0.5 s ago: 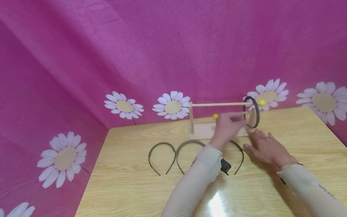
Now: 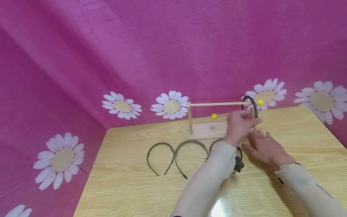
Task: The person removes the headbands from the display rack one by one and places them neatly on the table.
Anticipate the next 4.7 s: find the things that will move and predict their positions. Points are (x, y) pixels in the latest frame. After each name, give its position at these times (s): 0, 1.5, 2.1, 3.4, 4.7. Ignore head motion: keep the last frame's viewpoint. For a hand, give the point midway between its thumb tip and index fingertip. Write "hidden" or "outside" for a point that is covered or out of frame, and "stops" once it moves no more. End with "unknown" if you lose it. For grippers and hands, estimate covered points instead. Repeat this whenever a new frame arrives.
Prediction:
black toothed headband: (250, 110) (251, 96) (245, 87) (210, 119) (160, 142)
left hand: (256, 116) (256, 105) (245, 98) (195, 118) (150, 135)
right hand: (242, 136) (243, 139) (243, 143) stops

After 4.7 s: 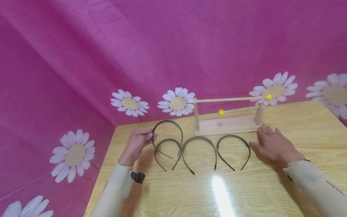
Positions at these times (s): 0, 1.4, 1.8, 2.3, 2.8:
black toothed headband: (167, 138) (138, 152) (136, 155) (139, 157) (140, 158)
left hand: (157, 131) (132, 144) (131, 147) stops

